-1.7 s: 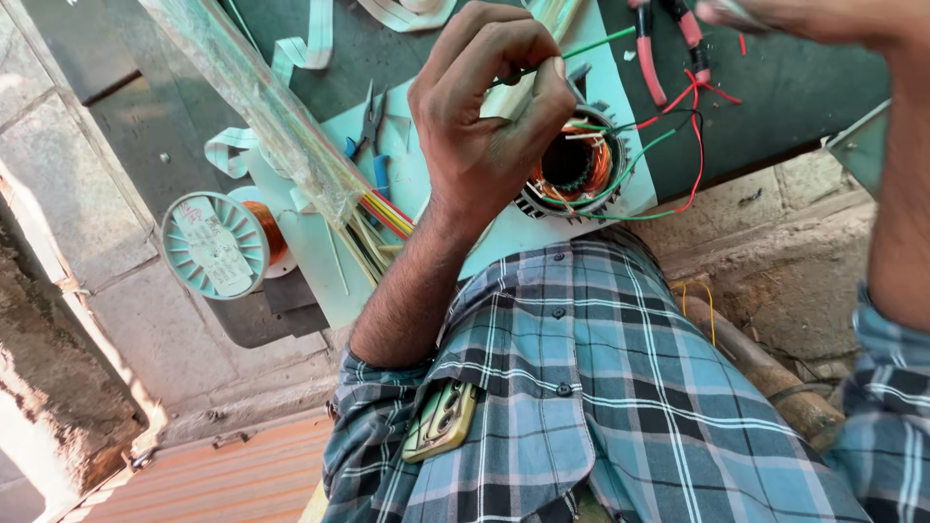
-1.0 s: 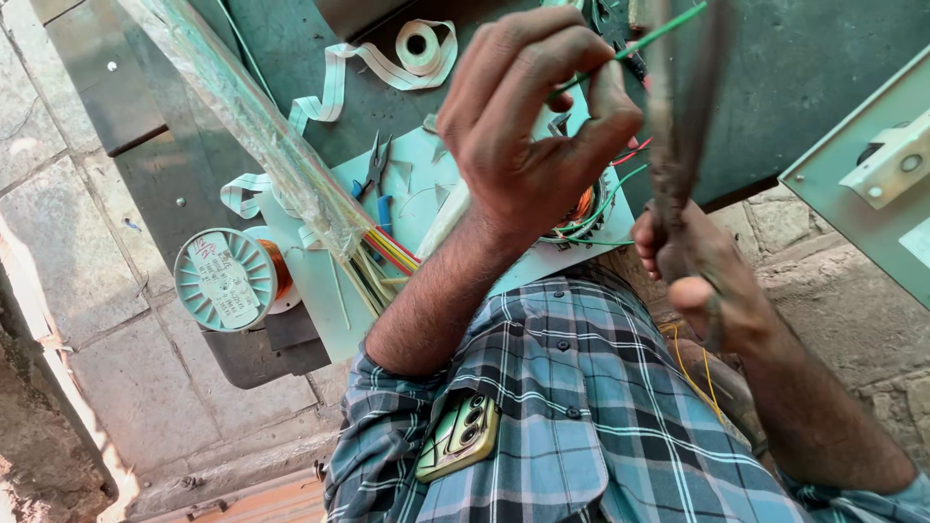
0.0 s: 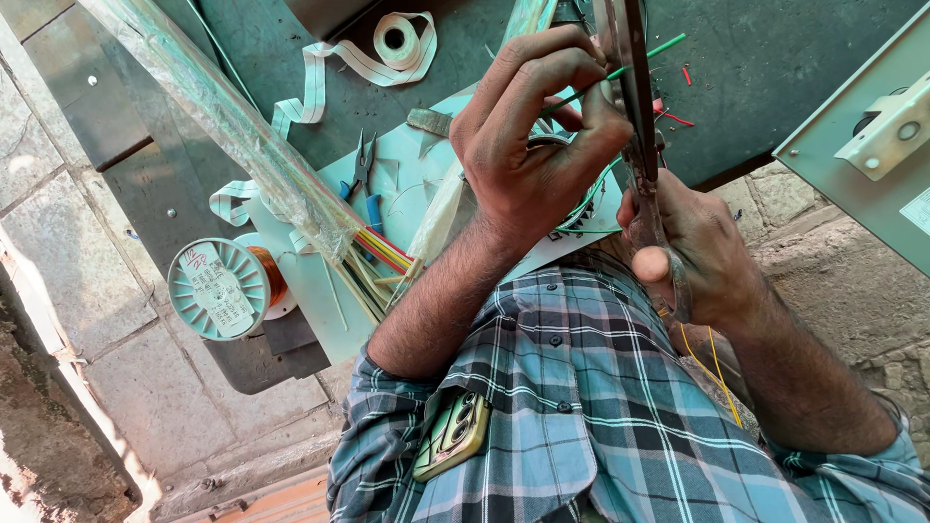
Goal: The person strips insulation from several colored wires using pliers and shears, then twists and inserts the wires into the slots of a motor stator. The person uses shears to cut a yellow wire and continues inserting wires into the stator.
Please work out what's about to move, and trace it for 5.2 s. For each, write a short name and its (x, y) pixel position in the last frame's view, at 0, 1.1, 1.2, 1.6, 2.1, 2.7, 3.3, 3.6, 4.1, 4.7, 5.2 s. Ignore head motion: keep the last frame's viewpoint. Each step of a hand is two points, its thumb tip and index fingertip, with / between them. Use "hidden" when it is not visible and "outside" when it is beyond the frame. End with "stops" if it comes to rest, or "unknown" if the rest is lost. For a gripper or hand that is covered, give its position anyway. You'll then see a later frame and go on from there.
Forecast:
large metal shears: (642, 153) (734, 82) (737, 49) (767, 16) (716, 109) stops
thin green insulating sleeve: (634, 64) hidden hidden hidden (625, 237) (672, 173) (673, 132) (685, 133) (699, 127) (635, 114) hidden
black lead wire: (651, 130) (651, 130) (651, 130) (651, 130) (651, 130) (651, 130) (651, 130) (651, 130) (651, 130) (651, 130) (585, 183)
left hand: (601, 88)/(596, 67) (588, 362)/(590, 341) outside/(534, 484) outside/(536, 521) (617, 254)/(611, 243) (549, 187)/(537, 171) (445, 139)/(441, 135) (424, 155)/(415, 154) (558, 164)/(556, 137) (512, 178)/(517, 155) (539, 206)/(548, 184)
right hand: (650, 270)/(630, 215) (685, 128)/(737, 143) (694, 101)/(755, 117) (721, 38)/(784, 47) (649, 237)/(651, 198) (685, 182)/(691, 177) (683, 139)/(683, 145) (696, 140)/(693, 154) (711, 138)/(707, 148) (648, 126)/(653, 124) (615, 181)/(597, 173)

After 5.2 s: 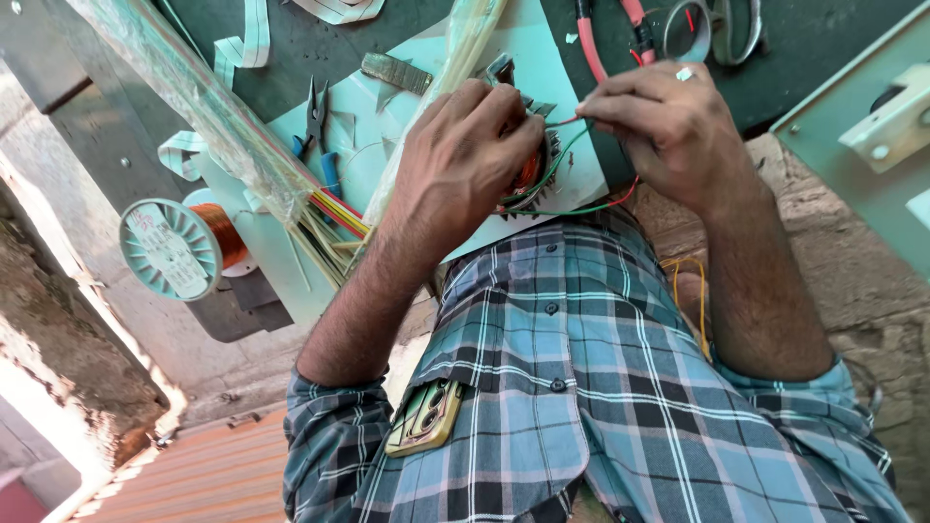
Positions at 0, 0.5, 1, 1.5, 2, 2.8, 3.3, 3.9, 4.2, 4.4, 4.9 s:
red and black handled pliers: (613, 26) (613, 26) (613, 26) (613, 26) (613, 26) (613, 26) (613, 26) (613, 26) outside (691, 15) (724, 137)
black lead wire: (570, 121) (572, 132) (565, 126) (579, 130) (617, 117) (633, 111) (671, 99) (710, 78) (725, 34) (700, 30) (685, 0)
left hand: (516, 146)/(527, 121) (488, 119)/(518, 75) (498, 148)/(539, 100) (517, 164)/(547, 127) (518, 162)/(548, 129) (519, 171)/(552, 133) (566, 134)/(593, 99) (637, 99)/(630, 82) (626, 66)/(617, 55) (622, 61)/(610, 52) (612, 42)/(598, 34)
right hand: (606, 119)/(586, 109) (639, 108)/(603, 103) (629, 107)/(602, 101) (605, 131)/(588, 116) (620, 124)/(622, 102) (637, 110)/(642, 95) (654, 107)/(670, 95) unknown

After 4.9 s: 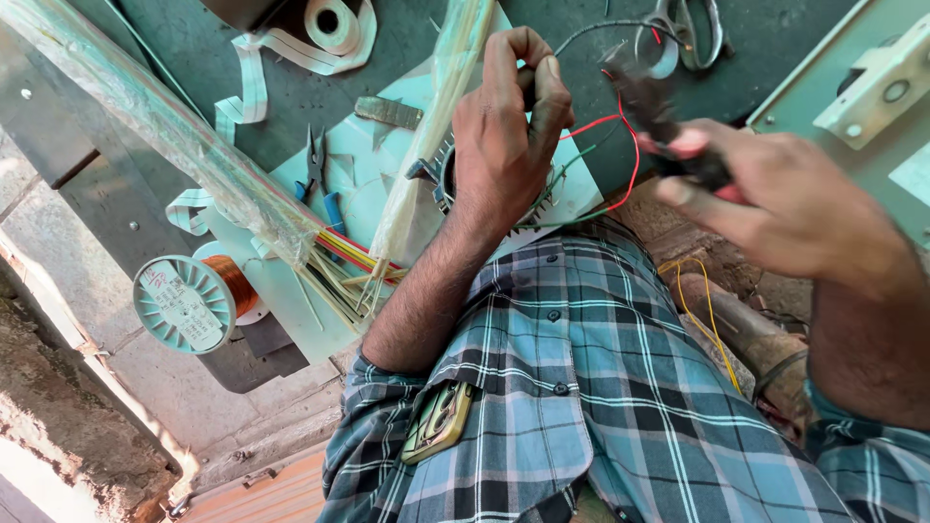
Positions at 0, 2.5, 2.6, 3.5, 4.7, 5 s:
large metal shears: (680, 29) (680, 29) (680, 29) (680, 29) (675, 59) (720, 52)
red and black handled pliers: (671, 134) (611, 18) stops
black lead wire: (599, 25) (619, 76) stops
left hand: (554, 66)/(541, 60) (425, 503)/(480, 480) (425, 501)/(479, 476) (300, 455)/(336, 388) (241, 355)/(282, 292) (250, 341)/(285, 281)

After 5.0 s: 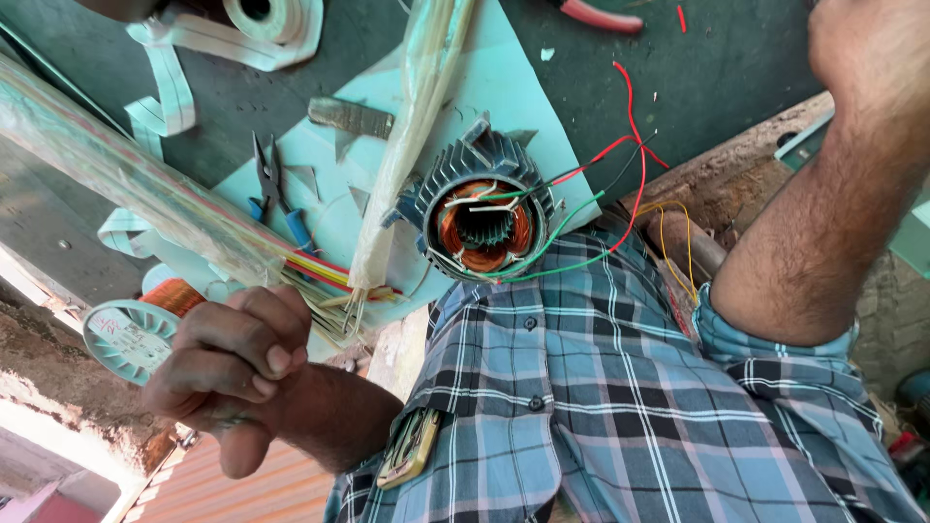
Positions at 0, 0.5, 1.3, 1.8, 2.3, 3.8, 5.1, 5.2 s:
large metal shears: (759, 18) (850, 4) hidden hidden (802, 35) stops
thin green insulating sleeve: hidden hidden (677, 86) (676, 129) (661, 141) (722, 157) (653, 209) (652, 209)
black lead wire: (573, 171) (573, 171) hidden hidden hidden (595, 157) (600, 176) (599, 176)
left hand: (237, 481)/(262, 378) (245, 467)/(264, 372) (564, 169)/(555, 147) (590, 149)/(580, 134) (610, 183)/(621, 155) (619, 216)/(619, 202) (620, 235)/(625, 216) (621, 236)/(625, 218)
right hand: (749, 39)/(808, 5) (701, 13)/outside (695, 119)/(700, 87) (674, 138)/(677, 122) (633, 177)/(639, 167) (722, 192)/(724, 161) (667, 206)/(674, 193) (665, 206)/(672, 194)

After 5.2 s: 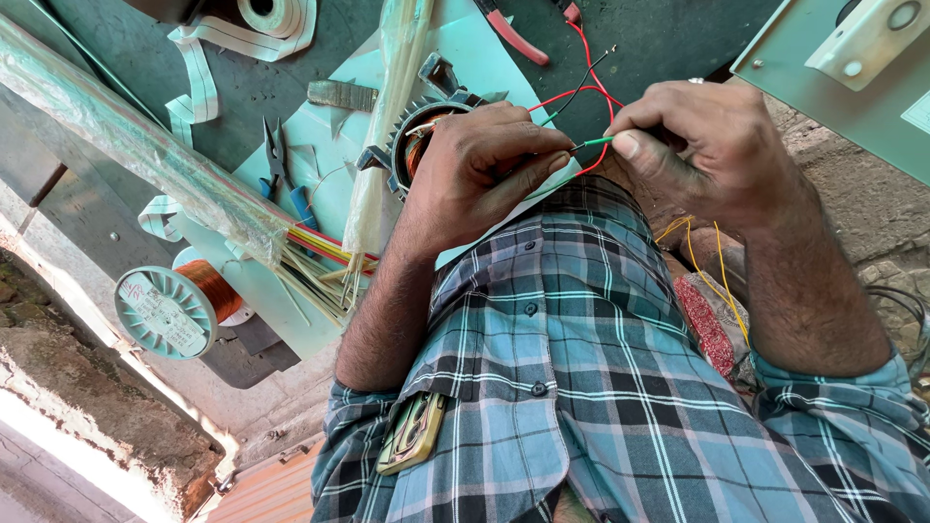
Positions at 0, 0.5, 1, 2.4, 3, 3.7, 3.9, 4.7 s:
thin green insulating sleeve: (596, 142) (594, 141) (596, 140) (590, 130) (577, 135) (563, 141) (560, 139) (556, 132)
black lead wire: (573, 148) (572, 149) (570, 150) (555, 136) (551, 139) (542, 143) (538, 141) (539, 134)
left hand: (564, 166)/(567, 147) (560, 166)/(563, 149) (564, 165)/(562, 150) (550, 151)/(540, 131) (546, 150)/(534, 137) (538, 154)/(524, 142) (535, 154)/(521, 142) (537, 144)/(523, 134)
right hand: (606, 137)/(615, 127) (603, 135)/(617, 125) (590, 138)/(607, 127) (582, 125)/(598, 107) (583, 128)/(602, 123) (571, 136)/(577, 125) (565, 132)/(571, 118) (566, 127)/(569, 112)

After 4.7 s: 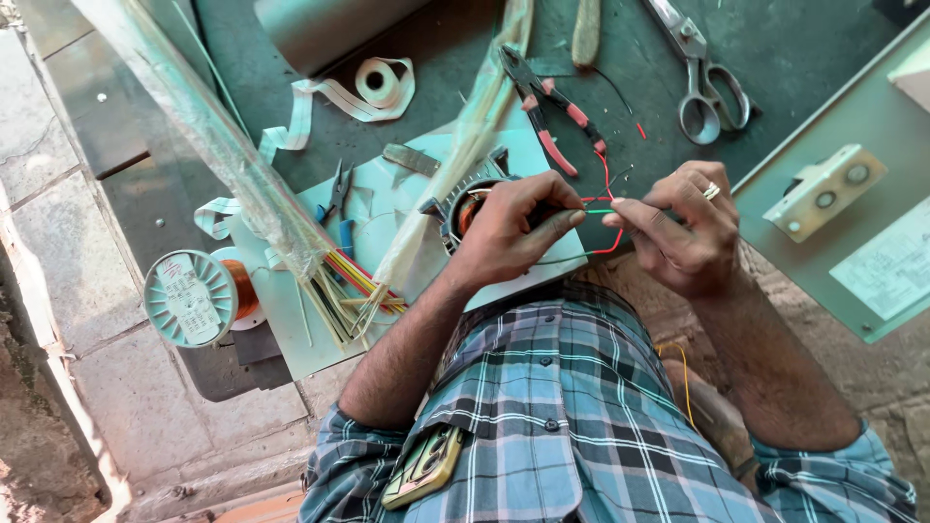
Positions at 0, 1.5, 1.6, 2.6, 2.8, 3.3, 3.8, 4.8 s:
thin green insulating sleeve: (600, 212) (586, 211) (585, 210) (595, 200) (598, 199) (588, 198) (594, 198) (598, 199)
black lead wire: (584, 212) (570, 210) (570, 209) (574, 197) (578, 197) (570, 194) (579, 196) (582, 201)
left hand: (581, 219)/(572, 210) (566, 217)/(558, 206) (567, 217)/(558, 206) (570, 205)/(566, 186) (571, 201)/(566, 189) (566, 198)/(560, 188) (572, 201)/(569, 190) (580, 205)/(566, 201)
right hand: (606, 212)/(614, 199) (599, 205)/(597, 220) (597, 211)/(604, 209) (605, 203)/(615, 200) (610, 203)/(614, 190) (602, 200)/(614, 215) (602, 202)/(611, 194) (597, 203)/(615, 199)

